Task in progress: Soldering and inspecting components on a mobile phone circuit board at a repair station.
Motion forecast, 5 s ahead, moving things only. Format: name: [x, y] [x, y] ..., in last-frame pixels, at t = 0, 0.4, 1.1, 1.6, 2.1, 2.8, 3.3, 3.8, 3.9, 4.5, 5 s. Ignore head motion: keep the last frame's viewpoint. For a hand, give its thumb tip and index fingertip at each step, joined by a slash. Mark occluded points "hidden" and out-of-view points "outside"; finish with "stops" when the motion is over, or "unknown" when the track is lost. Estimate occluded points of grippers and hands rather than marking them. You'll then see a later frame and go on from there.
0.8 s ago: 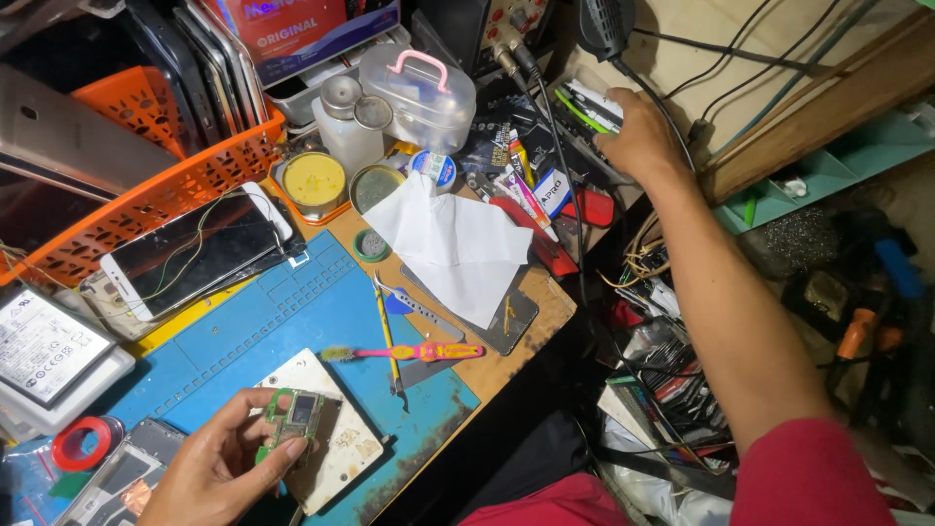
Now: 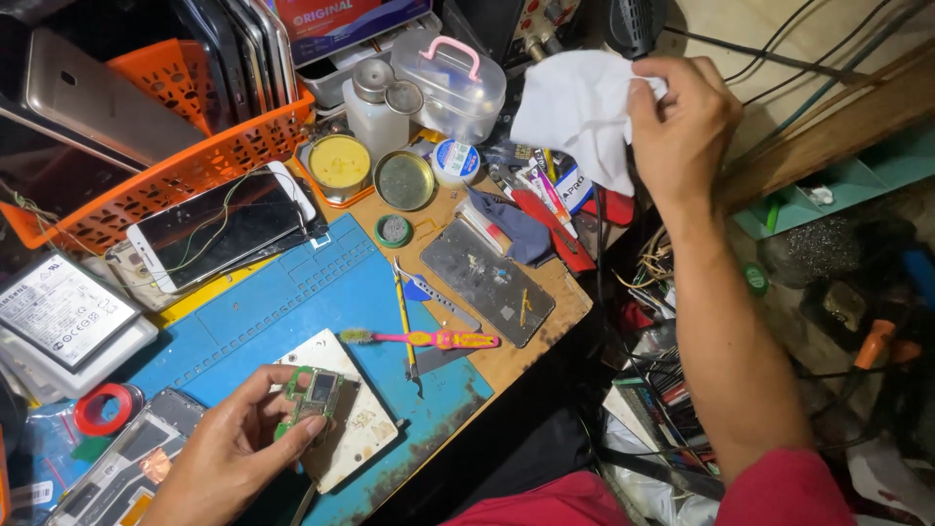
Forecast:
white tissue: [580, 111] [542, 143] [539, 116] [539, 116] [539, 116] [553, 105] [543, 135] stops
red-handled cutters: [549, 226] [548, 220] [532, 196] [560, 234] stops
small yellow tube: [548, 165] hidden hidden [549, 165] [567, 154] hidden hidden hidden hidden hidden hidden
white marker pen: [631, 104] [631, 104] [631, 104] [631, 104] [631, 104] [631, 104] [631, 104] [635, 90] [676, 77] [660, 89] [643, 85]
bright green tweezers: [629, 125] [629, 125] [629, 125] [629, 125] [629, 125] [629, 125] [629, 125] [629, 125] [629, 125] [649, 92] [642, 95]
right hand: [642, 81]/[638, 71] [530, 199]/[532, 183] [524, 197]/[516, 174] [534, 191]/[543, 139] [570, 154]/[555, 147] [551, 154]/[553, 148] [685, 79]/[664, 71] [639, 124]/[648, 102] [662, 101]/[676, 67] [639, 130]/[654, 123] [628, 137]/[653, 127]

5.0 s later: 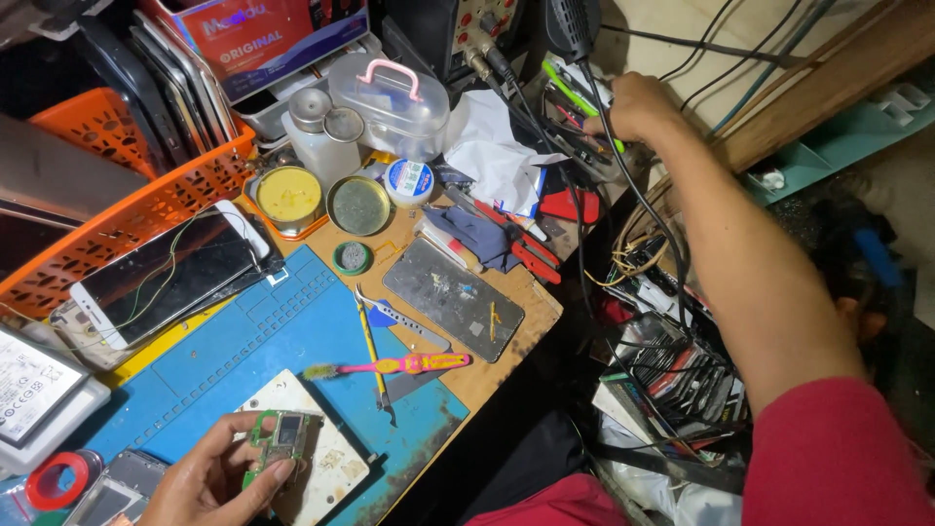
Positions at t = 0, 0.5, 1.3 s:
green phone circuit board: [285, 440] [287, 438] [299, 414]
white marker pen: [589, 83] [564, 86] [582, 68]
bright green tweezers: [579, 98] [552, 107] hidden
left hand: [282, 461]/[283, 423] [287, 460]/[287, 426] [298, 434]/[297, 405]
right hand: [583, 134]/[607, 122] [567, 130]/[552, 98] [585, 98]/[578, 90]

